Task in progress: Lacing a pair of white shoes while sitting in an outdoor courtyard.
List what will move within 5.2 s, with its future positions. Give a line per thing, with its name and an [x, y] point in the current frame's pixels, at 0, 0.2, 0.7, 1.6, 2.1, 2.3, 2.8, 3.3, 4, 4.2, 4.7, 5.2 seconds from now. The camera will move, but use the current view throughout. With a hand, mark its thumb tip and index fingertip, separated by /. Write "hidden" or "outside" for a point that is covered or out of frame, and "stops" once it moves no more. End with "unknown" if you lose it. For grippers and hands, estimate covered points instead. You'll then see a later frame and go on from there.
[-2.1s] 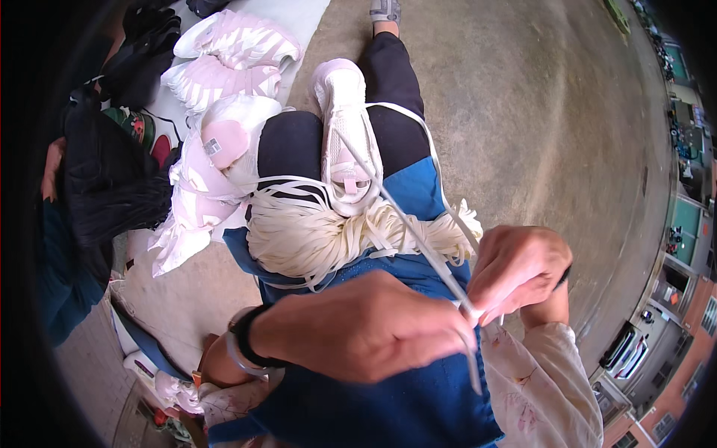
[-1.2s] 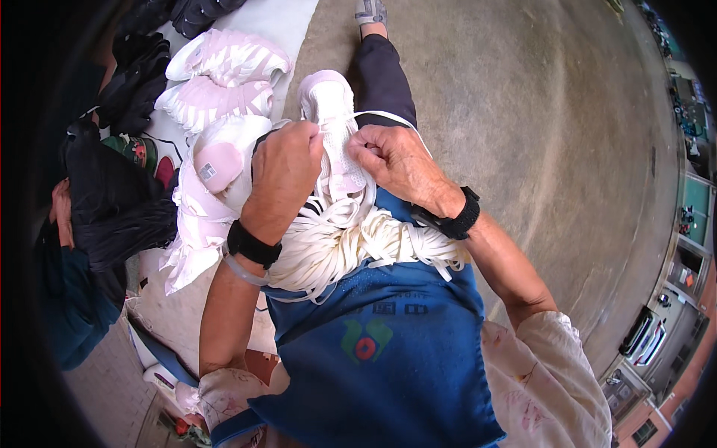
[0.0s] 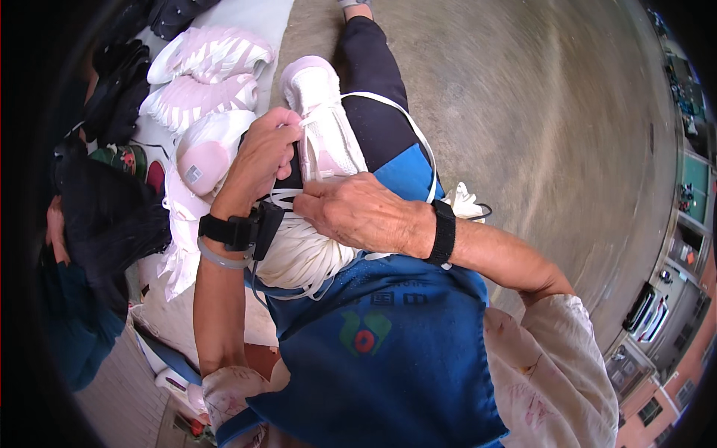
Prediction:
white and pink sneaker: [326, 132] [330, 132] [329, 132] [328, 133] [326, 128] [327, 131] [332, 137] [343, 136] [344, 130] [344, 129] [345, 130] [340, 134]
white shoelace: [325, 106] [329, 105] [325, 109] [326, 110] [324, 110] [324, 111] [338, 102] [354, 104] [342, 113] [338, 115] [345, 114] [342, 101]
left hand: [299, 131]/[302, 128] [301, 131]/[303, 128] [299, 126]/[302, 124] [300, 121]/[302, 126] [301, 127]/[304, 126] [306, 128]/[308, 128] [317, 131]/[311, 132] [349, 129]/[332, 123] [347, 141]/[339, 121] [351, 140]/[343, 121] [344, 129]/[343, 127] [314, 126]/[310, 123]
right hand: [315, 217]/[311, 208] [324, 222]/[327, 207] [328, 213]/[321, 205] [342, 208]/[338, 196] [329, 202]/[324, 193] [337, 203]/[336, 191] [374, 117]/[367, 122] [371, 120]/[366, 118] [361, 118]/[364, 118] [356, 118]/[360, 116] [363, 128]/[369, 113] [366, 135]/[368, 113]

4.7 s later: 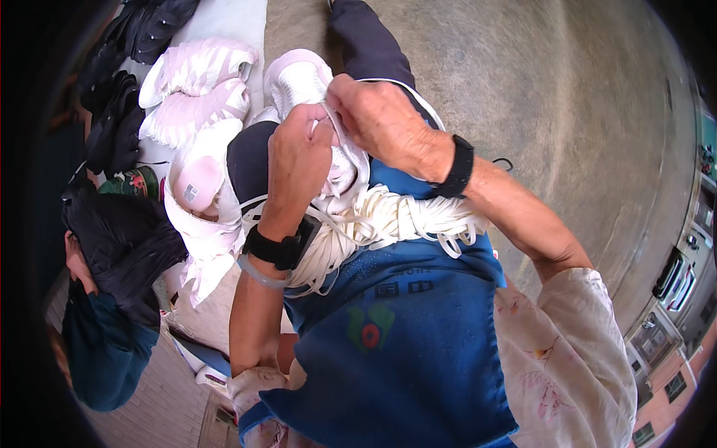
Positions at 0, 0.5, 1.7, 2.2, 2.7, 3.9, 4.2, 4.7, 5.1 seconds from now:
white and pink sneaker: [322, 125] [320, 130] [304, 107] [307, 123] [312, 131] [313, 126] stops
white shoelace: [322, 109] [313, 97] [354, 153] [323, 154] [305, 135] [319, 160] [307, 151] [313, 158] [315, 145]
left hand: [323, 124]/[324, 121] [289, 129]/[284, 127] [328, 103]/[355, 115] [323, 159]/[341, 169] [276, 125]/[276, 131] [322, 192]/[310, 203] [298, 191]/[299, 205] [299, 177]/[307, 186] [331, 168]/[318, 178]
right hand: [341, 119]/[345, 103] [348, 126]/[345, 102] [636, 419]/[619, 386] [317, 108]/[333, 107] [318, 113]/[323, 106] [347, 141]/[346, 128] [341, 123]/[342, 115] [333, 125]/[324, 106] [340, 137]/[340, 113]

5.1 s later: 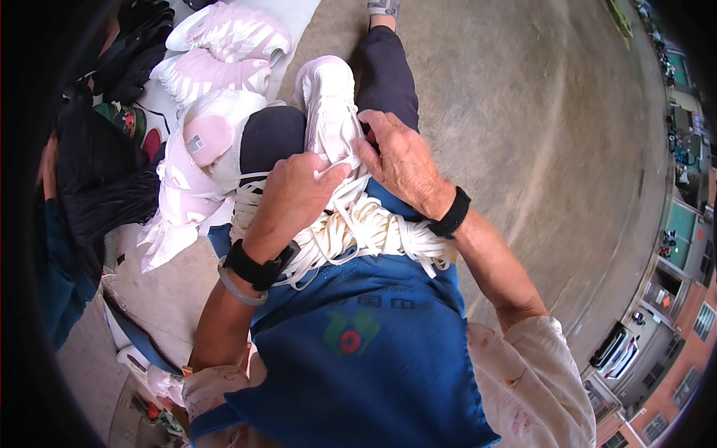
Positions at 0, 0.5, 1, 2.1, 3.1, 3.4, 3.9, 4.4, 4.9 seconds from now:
white and pink sneaker: [333, 125] [334, 129] [330, 127] [324, 133] [324, 133] [324, 133] [324, 133] [349, 154] [343, 145]
white shoelace: [336, 143] [325, 137] [340, 164] [285, 171] [152, 159] [163, 172] [430, 123] [574, 117] [599, 138]
left hand: [345, 168]/[324, 176] [314, 158]/[320, 176] [343, 206]/[343, 224] [235, 239]/[279, 215] [84, 201]/[115, 213] [93, 206]/[117, 210] [243, 143]/[253, 136] [384, 123]/[383, 118] [383, 114]/[382, 114]
right hand: [362, 144]/[368, 124] [366, 142]/[363, 111] [361, 145]/[361, 121] [324, 154]/[321, 143] [283, 122]/[287, 134] [286, 122]/[296, 133] [654, 64]/[619, 44] [696, 149]/[688, 128] [704, 192]/[700, 173]

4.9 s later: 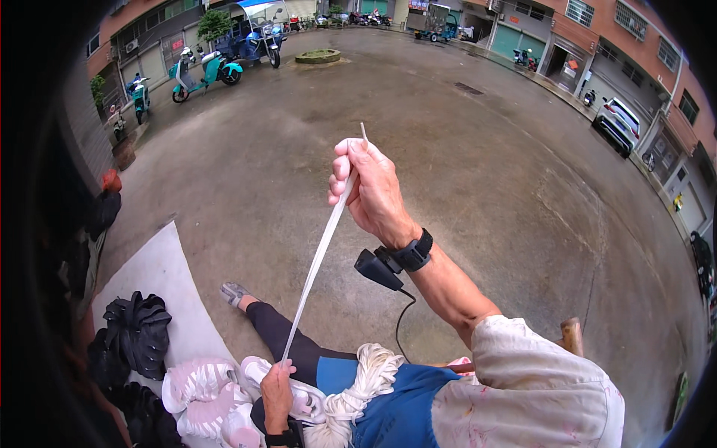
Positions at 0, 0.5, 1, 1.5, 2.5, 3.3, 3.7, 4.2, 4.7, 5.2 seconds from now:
white and pink sneaker: [289, 394] [290, 396] [290, 395] [291, 392] [275, 382] [283, 386] stops
white shoelace: [319, 255] [302, 247] [309, 293] [305, 334] [345, 387] [269, 404] [278, 399] [288, 405] [294, 407] [295, 397]
left hand: [283, 367]/[288, 363] [284, 371]/[289, 367] [287, 373]/[288, 372] [289, 371]/[289, 369] [281, 377]/[288, 370] [288, 421]/[305, 431] [295, 418]/[312, 425] [313, 409]/[320, 419] [302, 414]/[310, 420] [307, 403]/[314, 413]
right hand: [357, 140]/[340, 149] [341, 128]/[319, 146] [335, 143]/[316, 180] [342, 255]/[304, 278] [598, 331]/[562, 353] [304, 439]/[322, 446] [339, 429]/[351, 428] [305, 430]/[324, 429] [328, 426]/[339, 422] [348, 435]/[349, 436]

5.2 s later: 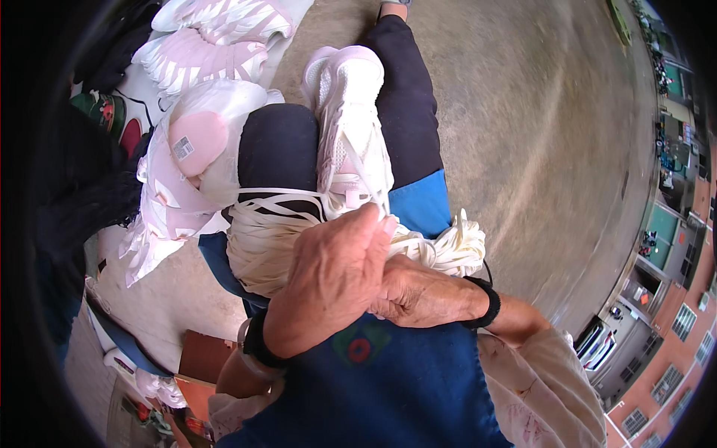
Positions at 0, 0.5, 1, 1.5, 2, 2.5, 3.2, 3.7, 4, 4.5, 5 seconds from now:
white shoelace: [367, 179] [381, 167] [376, 189] [359, 183] [366, 150] [344, 137] [360, 135] [341, 136] [356, 138] [396, 139] [374, 131]
left hand: [395, 223]/[369, 236] [411, 218]/[389, 230] [388, 241]/[387, 238] [379, 250]/[369, 278] [302, 183]/[320, 199] [294, 150]/[310, 178] [53, 263]/[54, 249] [75, 218]/[83, 187] [300, 119]/[301, 112] [312, 135]/[305, 143] [298, 131]/[294, 133]
right hand: [363, 302]/[358, 299] [373, 307]/[356, 301] [395, 193]/[374, 196] [354, 183]/[327, 195] [368, 186]/[365, 197] [356, 205]/[358, 213] [456, 169]/[441, 175] [442, 148]/[436, 152] [446, 135]/[442, 138] [459, 128]/[454, 142] [450, 118]/[443, 126]

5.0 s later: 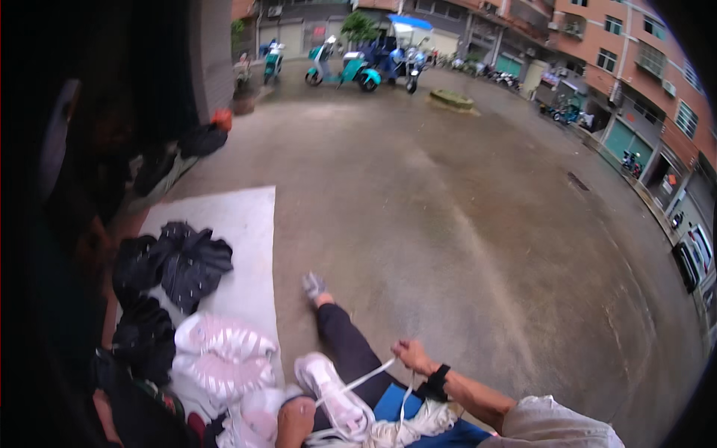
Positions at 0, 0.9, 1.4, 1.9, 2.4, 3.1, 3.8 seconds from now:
left hand: [310, 404]/[311, 406] [314, 416]/[316, 413] [302, 405]/[302, 395] [325, 412]/[324, 409] [324, 405]/[326, 402] [324, 404]/[323, 399] [337, 413]/[321, 403]
right hand: [392, 345]/[394, 351] [397, 351]/[395, 351] [393, 394]/[385, 394] [412, 424]/[405, 420] [391, 400]/[388, 396] [382, 393]/[378, 391] [365, 384]/[366, 386]

